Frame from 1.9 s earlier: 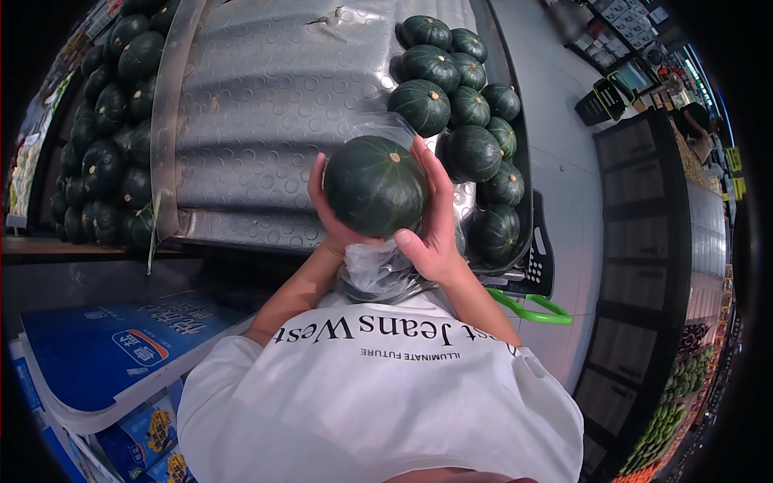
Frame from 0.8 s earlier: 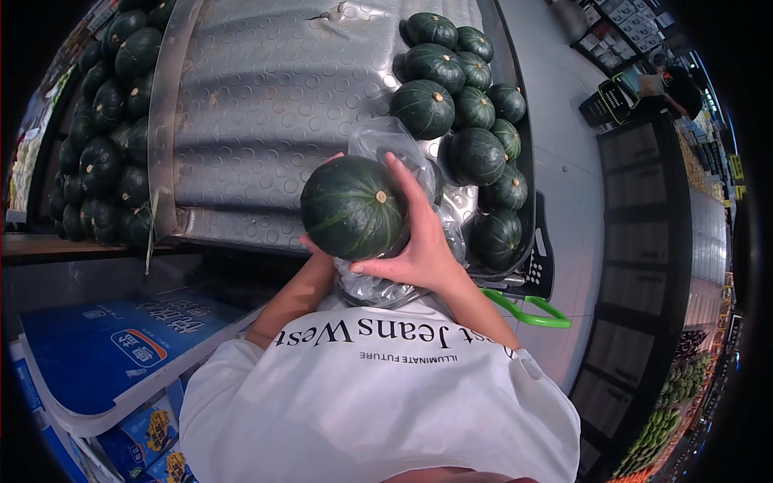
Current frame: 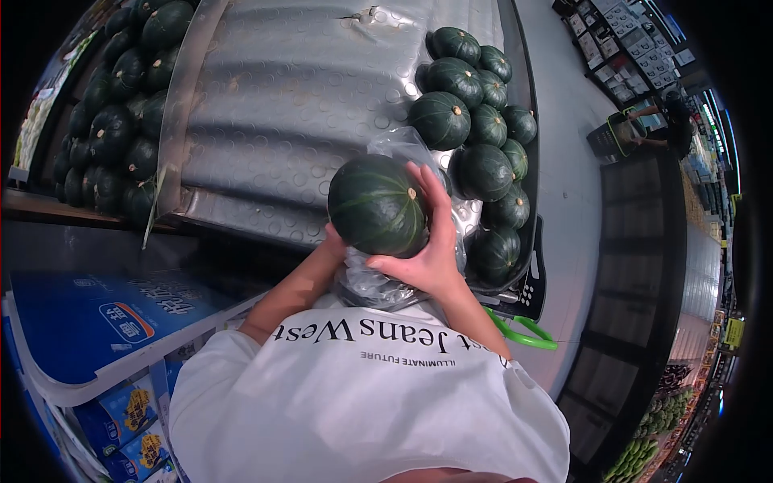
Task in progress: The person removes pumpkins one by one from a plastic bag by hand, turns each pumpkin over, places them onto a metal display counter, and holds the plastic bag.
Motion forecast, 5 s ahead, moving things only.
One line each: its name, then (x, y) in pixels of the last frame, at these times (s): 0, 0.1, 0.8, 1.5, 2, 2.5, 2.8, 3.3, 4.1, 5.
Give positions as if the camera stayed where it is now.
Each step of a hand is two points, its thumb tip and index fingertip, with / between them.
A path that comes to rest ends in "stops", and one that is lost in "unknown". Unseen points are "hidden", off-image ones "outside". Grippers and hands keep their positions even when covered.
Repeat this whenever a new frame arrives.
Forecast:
dark green pumpkin: (378, 206) (378, 206) (386, 202) (508, 202) (501, 210) (490, 217) (484, 221) (482, 222) (476, 218) (468, 225)
clear plastic bag: (380, 281) (380, 281) (383, 276) (422, 276) (414, 254) (412, 252) (408, 252) (412, 253) (404, 258) (396, 268)
left hand: (323, 217)/(360, 156) (324, 218)/(359, 154) (363, 212)/(373, 161) (503, 245)/(504, 151) (507, 238)/(506, 172) (479, 249)/(495, 184) (467, 249)/(500, 185) (468, 250)/(501, 188) (478, 235)/(489, 180) (458, 226)/(479, 178)
right hand: (365, 270)/(427, 164) (366, 270)/(429, 164) (381, 260)/(445, 164) (528, 269)/(550, 189) (489, 248)/(545, 207) (472, 251)/(527, 204) (464, 250)/(527, 207) (459, 250)/(520, 204) (457, 248)/(515, 202) (432, 249)/(468, 202)

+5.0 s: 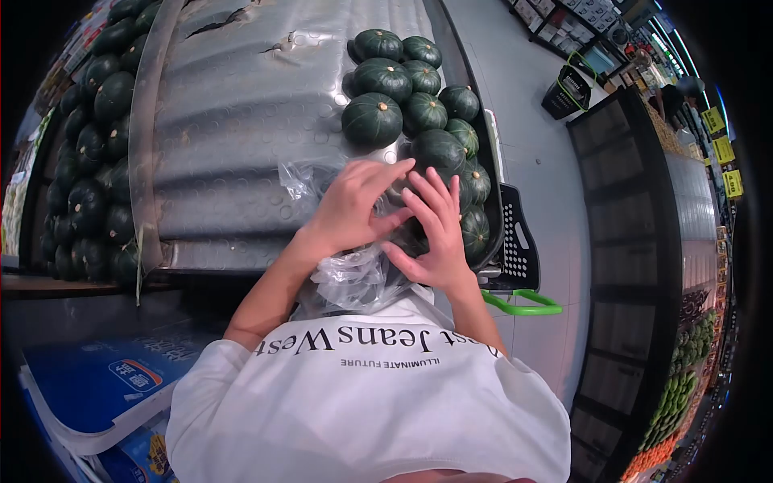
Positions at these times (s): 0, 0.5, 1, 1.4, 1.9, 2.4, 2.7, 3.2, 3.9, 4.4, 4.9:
dark green pumpkin: (423, 211) (436, 203) stops
dark green pumpkin: hidden hidden (340, 291) (342, 292) (341, 283) (338, 288) (343, 290) (334, 263) (320, 262) (318, 262) (400, 187)
clear plastic bag: (356, 268) (322, 241) (334, 251) (339, 250) (332, 241) (337, 247) (337, 245) (340, 297) (328, 304) (340, 314) (377, 289)
left hand: (407, 213)/(412, 163) (332, 255)/(337, 234) (335, 256)/(314, 217) (347, 259)/(317, 213) (322, 302)/(329, 260) (306, 309)/(331, 275) (326, 315)/(342, 269) (336, 294)/(326, 240) (304, 267)/(323, 232) (291, 269)/(320, 228) (374, 183)/(383, 159)
right hand: (388, 242)/(405, 188) (344, 281)/(330, 258) (348, 250)/(367, 250) (359, 262)/(357, 231) (362, 299)/(359, 263) (376, 299)/(350, 271) (379, 301)/(348, 270) (357, 292)/(336, 242) (350, 290)/(331, 223) (354, 308)/(329, 226) (393, 256)/(414, 150)

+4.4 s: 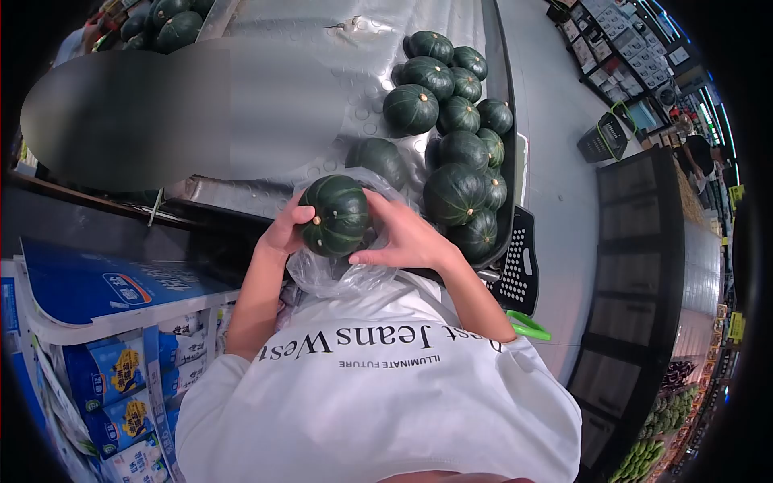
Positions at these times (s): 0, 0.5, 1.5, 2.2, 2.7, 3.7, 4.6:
dark green pumpkin: (335, 215) (424, 163) (436, 130) (445, 113) (443, 115) (434, 132) (438, 125)
clear plastic bag: (342, 268) (382, 251) (402, 232) (409, 211) (406, 215) (404, 216) (413, 215)
left hand: (309, 213)/(343, 188) (402, 152)/(414, 138) (423, 124)/(416, 102) (446, 123)/(427, 81) (447, 144)/(427, 84) (440, 130)/(441, 105) (434, 138)/(421, 82)
right hand: (356, 264)/(353, 185) (404, 219)/(442, 137) (488, 131)/(446, 119) (496, 107)/(458, 90) (488, 105)/(455, 91) (464, 117)/(458, 91) (436, 147)/(453, 91)

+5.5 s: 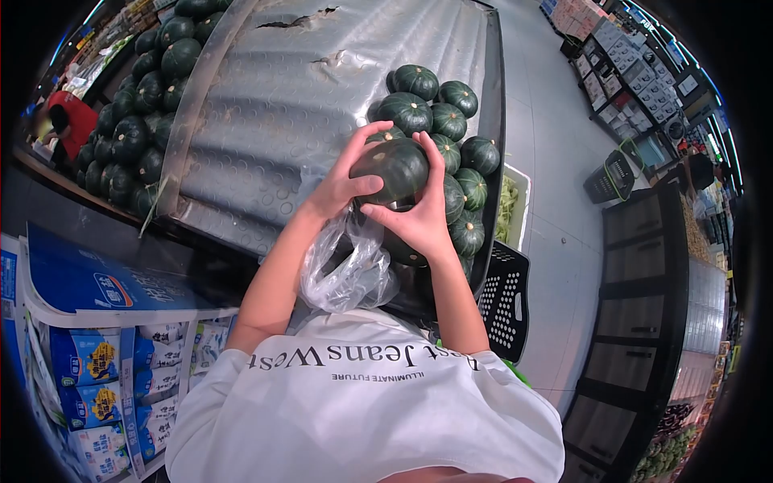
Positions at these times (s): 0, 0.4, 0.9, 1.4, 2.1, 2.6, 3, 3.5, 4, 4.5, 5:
left hand: (380, 184)/(387, 125) (386, 195)/(383, 118) (395, 197)/(388, 120) (373, 172)/(387, 118) (385, 191)/(394, 125) (388, 196)/(397, 128) (387, 196)/(397, 129) (382, 180)/(385, 128) (373, 156)/(391, 129) (376, 159)/(394, 130) (382, 167)/(396, 131)
right hand: (364, 211)/(423, 135) (397, 182)/(436, 128) (421, 167)/(426, 132) (367, 211)/(416, 140) (394, 184)/(419, 135) (398, 186)/(423, 136) (397, 188)/(423, 137) (364, 209)/(408, 138) (405, 186)/(430, 135) (399, 181)/(428, 138) (395, 182)/(431, 137)

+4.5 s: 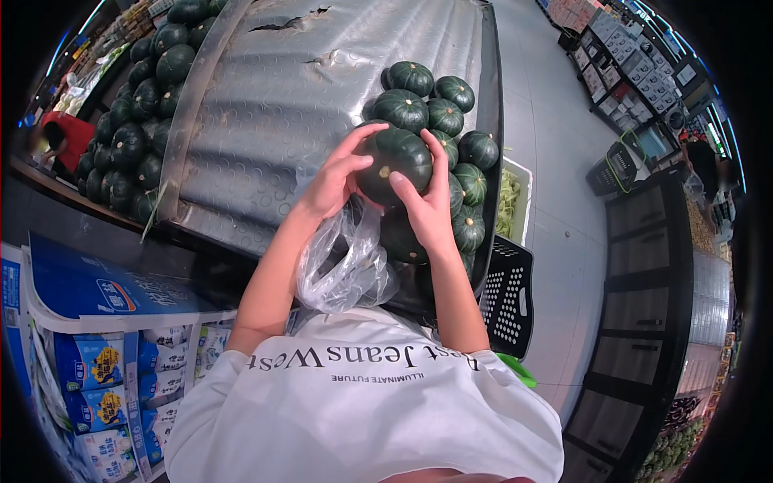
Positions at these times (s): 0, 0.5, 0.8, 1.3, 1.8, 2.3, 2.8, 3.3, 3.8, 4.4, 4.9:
left hand: (369, 157)/(387, 127) (376, 165)/(389, 127) (381, 179)/(390, 129) (379, 177)/(390, 130) (388, 197)/(383, 120) (378, 173)/(377, 122) (378, 174)/(377, 123) (380, 168)/(376, 121) (381, 177)/(376, 121) (346, 146)/(366, 128) (356, 152)/(371, 147)
right hand: (393, 178)/(422, 134) (389, 179)/(425, 133) (391, 181)/(420, 137) (397, 174)/(423, 137) (433, 155)/(433, 135) (438, 159)/(428, 135) (415, 170)/(427, 135) (390, 181)/(428, 133) (383, 191)/(428, 130) (370, 198)/(418, 134) (391, 180)/(427, 141)

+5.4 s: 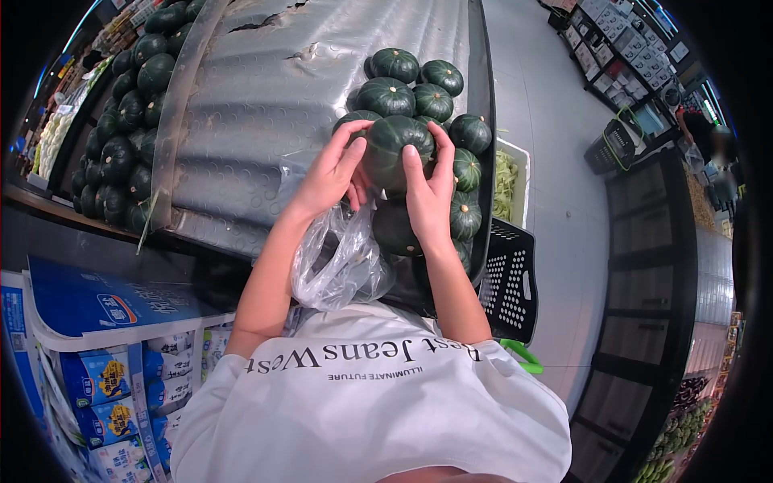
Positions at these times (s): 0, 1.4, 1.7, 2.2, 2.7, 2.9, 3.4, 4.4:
dark green pumpkin: hidden hidden hidden hidden (351, 290) (349, 301) (310, 293) (331, 215)
clear plastic bag: (341, 254) (320, 271) (294, 272) (329, 272) (340, 273) (340, 275) (351, 317) (332, 290)
left hand: (363, 139)/(375, 129) (270, 149)/(286, 116) (252, 238)/(277, 194) (326, 305)/(318, 263) (357, 299)/(346, 248) (351, 290)/(361, 263) (265, 272)/(316, 260) (334, 269)/(310, 175)
right hand: (406, 149)/(427, 127) (354, 219)/(345, 198) (320, 297)/(313, 288) (373, 303)/(355, 266) (372, 306)/(347, 261) (374, 321)/(344, 266) (369, 324)/(347, 250) (382, 189)/(356, 157)

